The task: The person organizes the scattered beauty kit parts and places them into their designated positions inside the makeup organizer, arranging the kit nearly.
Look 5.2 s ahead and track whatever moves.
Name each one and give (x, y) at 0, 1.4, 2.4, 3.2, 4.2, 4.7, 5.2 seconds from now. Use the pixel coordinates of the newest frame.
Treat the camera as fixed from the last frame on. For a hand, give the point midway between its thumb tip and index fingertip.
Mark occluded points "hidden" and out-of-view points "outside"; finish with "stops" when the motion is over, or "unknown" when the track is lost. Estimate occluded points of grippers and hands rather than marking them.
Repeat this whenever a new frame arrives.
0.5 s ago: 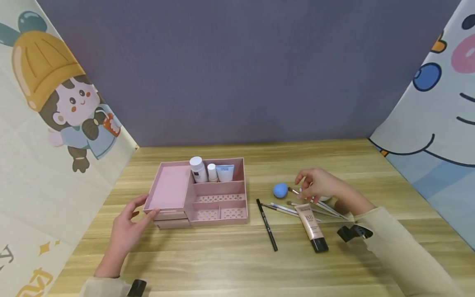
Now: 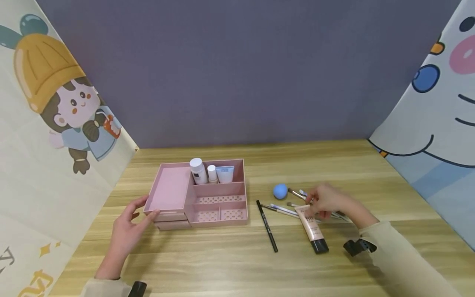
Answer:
beige BB cream tube with black cap: (311, 228) (311, 222) (296, 209) (275, 187) (257, 174) (250, 170) (245, 166)
right hand: (308, 212) (307, 208) (298, 193) (283, 175) (268, 165) (262, 162) (257, 160)

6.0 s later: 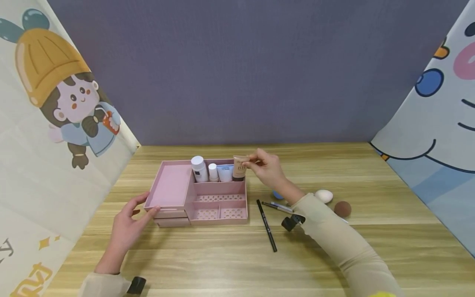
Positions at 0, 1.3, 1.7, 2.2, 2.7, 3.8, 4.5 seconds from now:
right hand: (247, 163) (247, 170) (245, 171) (245, 174) (246, 172) (261, 195) (267, 220)

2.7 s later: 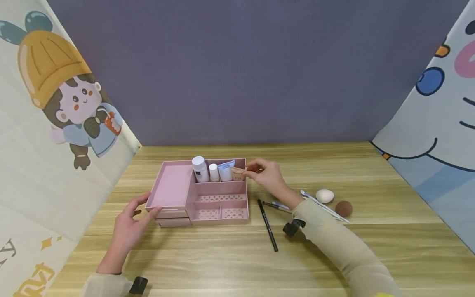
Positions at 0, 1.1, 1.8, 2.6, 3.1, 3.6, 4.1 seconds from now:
right hand: (246, 172) (261, 195) (268, 219) (269, 225) stops

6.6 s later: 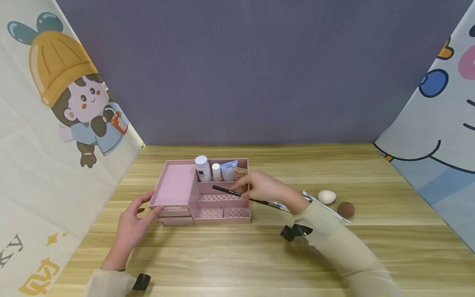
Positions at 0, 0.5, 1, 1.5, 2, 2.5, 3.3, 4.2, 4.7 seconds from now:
black makeup pencil: (243, 196) (225, 191) (221, 192) stops
right hand: (238, 195) (225, 192) (221, 193) (222, 197) (222, 196) (231, 185) (254, 174) (286, 172) (287, 179)

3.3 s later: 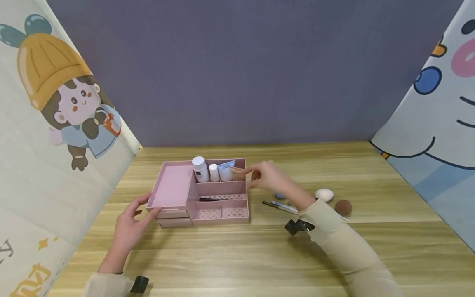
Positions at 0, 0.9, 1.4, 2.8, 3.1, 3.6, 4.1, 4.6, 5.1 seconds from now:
blue makeup sponge: (279, 196) (279, 196) (280, 191) (276, 188) (273, 187) (263, 189) (252, 193) (241, 199) (230, 206)
right hand: (246, 181) (280, 178) (281, 185) (277, 184) (273, 186) (263, 189) (252, 192) (241, 199) (228, 207)

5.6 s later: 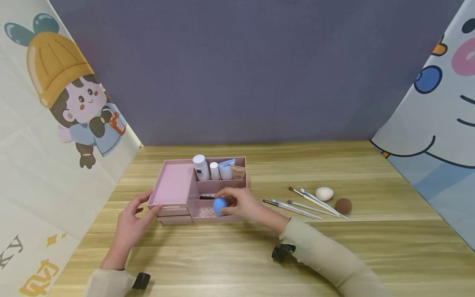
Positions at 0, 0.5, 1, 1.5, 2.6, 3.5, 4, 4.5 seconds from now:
blue makeup sponge: (220, 206) (210, 207) (203, 209) (200, 211) stops
right hand: (218, 207) (209, 209) (202, 210) (199, 211) (210, 204) (239, 198) (264, 193) (289, 187)

